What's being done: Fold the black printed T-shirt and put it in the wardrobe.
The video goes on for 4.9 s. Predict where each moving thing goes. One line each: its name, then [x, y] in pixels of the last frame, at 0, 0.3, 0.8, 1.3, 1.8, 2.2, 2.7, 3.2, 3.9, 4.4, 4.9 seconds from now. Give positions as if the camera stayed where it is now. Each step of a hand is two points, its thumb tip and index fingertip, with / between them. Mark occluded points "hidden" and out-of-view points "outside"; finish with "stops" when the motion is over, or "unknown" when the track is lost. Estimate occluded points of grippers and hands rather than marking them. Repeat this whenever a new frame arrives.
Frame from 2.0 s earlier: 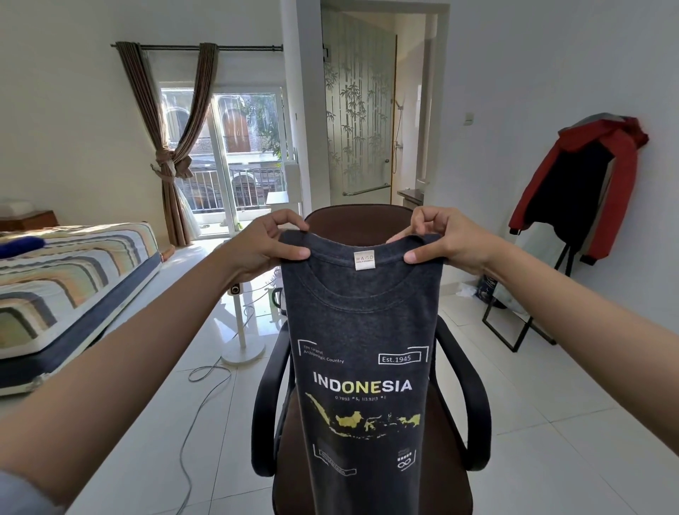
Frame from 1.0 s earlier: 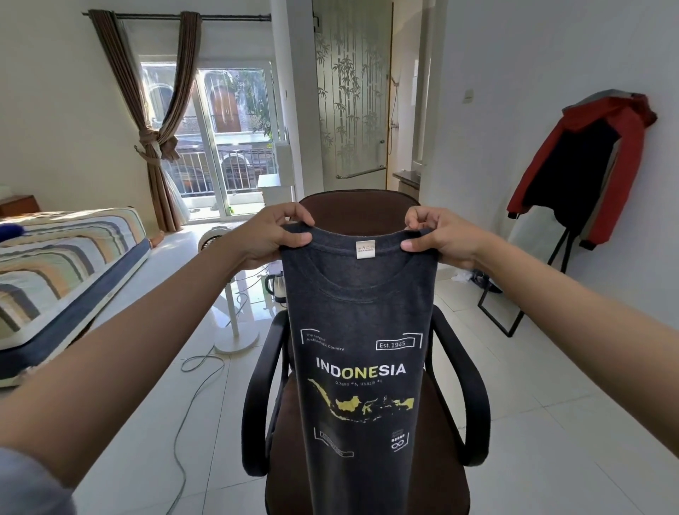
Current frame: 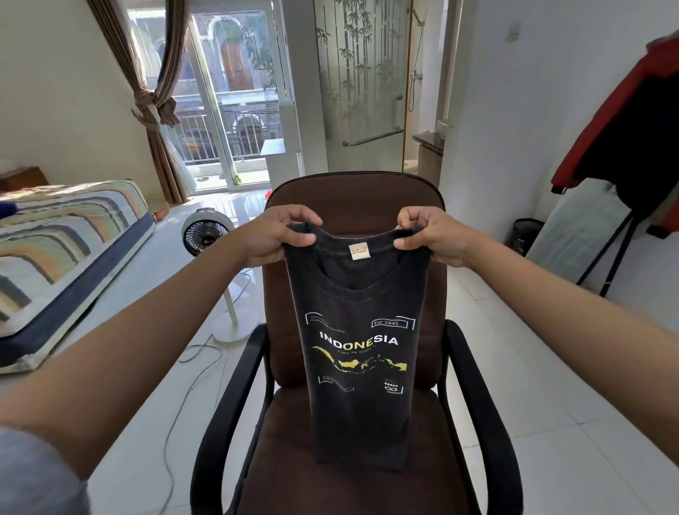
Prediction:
black printed T-shirt: [359, 343] [356, 383] [339, 482] [340, 364] [351, 348] outside outside outside stops
left hand: [312, 243]/[319, 228] [302, 252]/[307, 236] [250, 261]/[250, 242] [276, 211]/[279, 193] [294, 254]/[300, 236] outside outside [329, 464]/[326, 453] [320, 469]/[320, 454] [319, 470]/[314, 445] [319, 473]/[315, 464]
right hand: [395, 246]/[408, 231] [392, 265]/[414, 243] [393, 270]/[421, 251] [383, 216]/[401, 196] [391, 265]/[413, 245] outside outside [389, 485]/[395, 471] [397, 476]/[402, 458] [402, 466]/[410, 459] [404, 473]/[407, 473]

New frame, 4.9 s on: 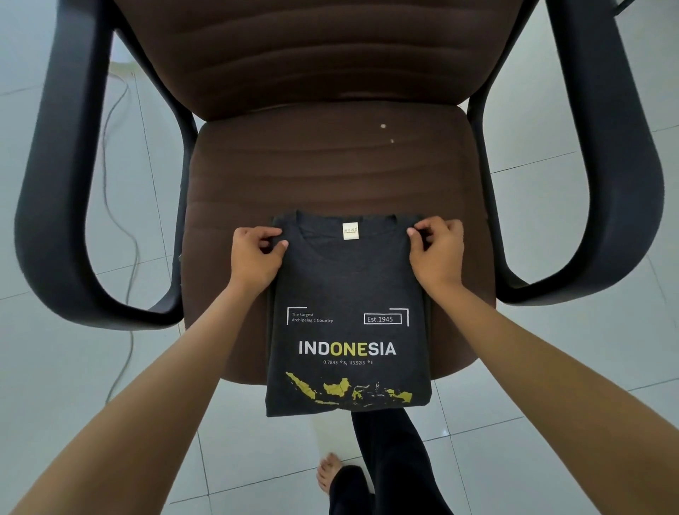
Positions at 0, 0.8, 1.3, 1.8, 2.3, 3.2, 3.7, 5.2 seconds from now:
black printed T-shirt: [348, 315] [347, 321] [209, 473] hidden hidden hidden hidden hidden
left hand: [285, 242]/[279, 231] [288, 272]/[290, 245] [65, 490]/[16, 420] unknown
right hand: [411, 232]/[415, 231] [392, 260]/[392, 239] [308, 353]/[286, 290] unknown

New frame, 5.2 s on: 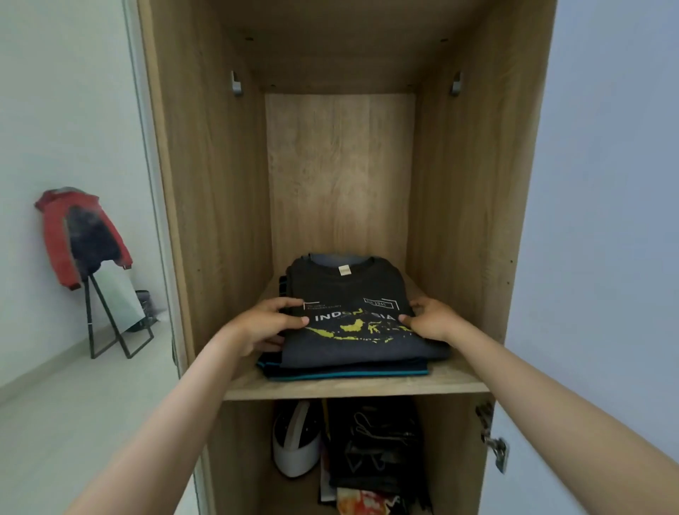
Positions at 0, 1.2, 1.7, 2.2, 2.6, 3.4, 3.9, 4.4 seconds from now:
black printed T-shirt: [350, 310] [340, 319] [338, 326] [338, 326] [338, 326] [338, 326] hidden hidden
white wardrobe door: [599, 260] [599, 260] [599, 260] [599, 260] [599, 260] [561, 387] [404, 309] [405, 265]
left hand: [309, 320]/[308, 302] [314, 348]/[306, 332] [313, 509]/[293, 426] unknown
right hand: [398, 313]/[407, 304] [362, 350]/[367, 328] [395, 475]/[418, 403] unknown

